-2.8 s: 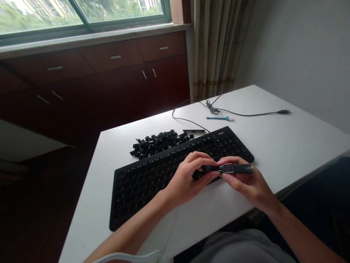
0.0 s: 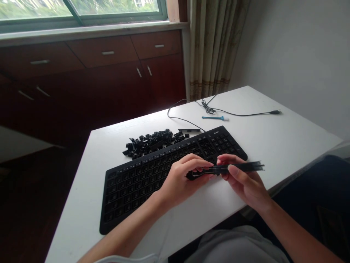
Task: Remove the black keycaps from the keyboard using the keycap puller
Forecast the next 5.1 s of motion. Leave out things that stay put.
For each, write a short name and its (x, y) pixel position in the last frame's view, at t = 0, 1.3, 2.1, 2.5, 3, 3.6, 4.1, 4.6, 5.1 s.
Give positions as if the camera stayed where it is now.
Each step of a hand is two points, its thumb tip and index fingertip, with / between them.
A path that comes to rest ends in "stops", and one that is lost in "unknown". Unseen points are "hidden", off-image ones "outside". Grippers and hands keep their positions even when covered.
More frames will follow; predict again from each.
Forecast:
black keycap puller: (232, 169) (256, 156) (233, 144) (228, 145) (242, 156) (233, 148) (228, 153) (226, 147) (237, 154)
left hand: (213, 177)/(213, 167) (209, 173)/(211, 161) (208, 171)/(210, 169) (209, 170)/(210, 168) (209, 170)/(210, 169) (209, 170)/(210, 169) (212, 178)/(210, 170) (210, 173)/(209, 170) (214, 175)/(210, 167)
right hand: (229, 165)/(220, 160) (241, 144)/(233, 151) (217, 139)/(228, 157) (212, 140)/(225, 159) (223, 143)/(230, 165) (219, 138)/(226, 159) (216, 142)/(218, 163) (213, 145)/(218, 162) (221, 146)/(233, 165)

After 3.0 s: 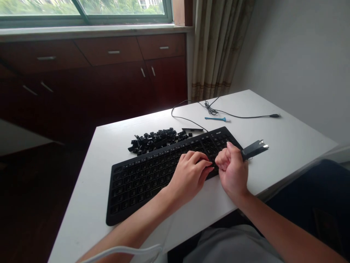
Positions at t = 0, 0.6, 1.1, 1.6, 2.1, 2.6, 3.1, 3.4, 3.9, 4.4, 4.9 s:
black keycap puller: (244, 154) (235, 147) (231, 151) (229, 145) (239, 152) (229, 148) (214, 152) (209, 147) (205, 148) (193, 144) (230, 128)
left hand: (212, 168)/(212, 166) (211, 167)/(212, 167) (214, 175)/(212, 167) (212, 171)/(211, 167) (216, 173)/(212, 165) (213, 171)/(210, 164) (217, 175)/(217, 154) (217, 172)/(216, 149) (218, 170)/(217, 150) unknown
right hand: (226, 141)/(231, 163) (222, 137)/(228, 157) (220, 140)/(221, 160) (217, 143)/(221, 160) (224, 144)/(234, 163) (213, 145)/(225, 161) (198, 147)/(204, 161) (193, 146)/(204, 158) (191, 148)/(204, 158) (181, 148)/(195, 155) (212, 128)/(226, 144)

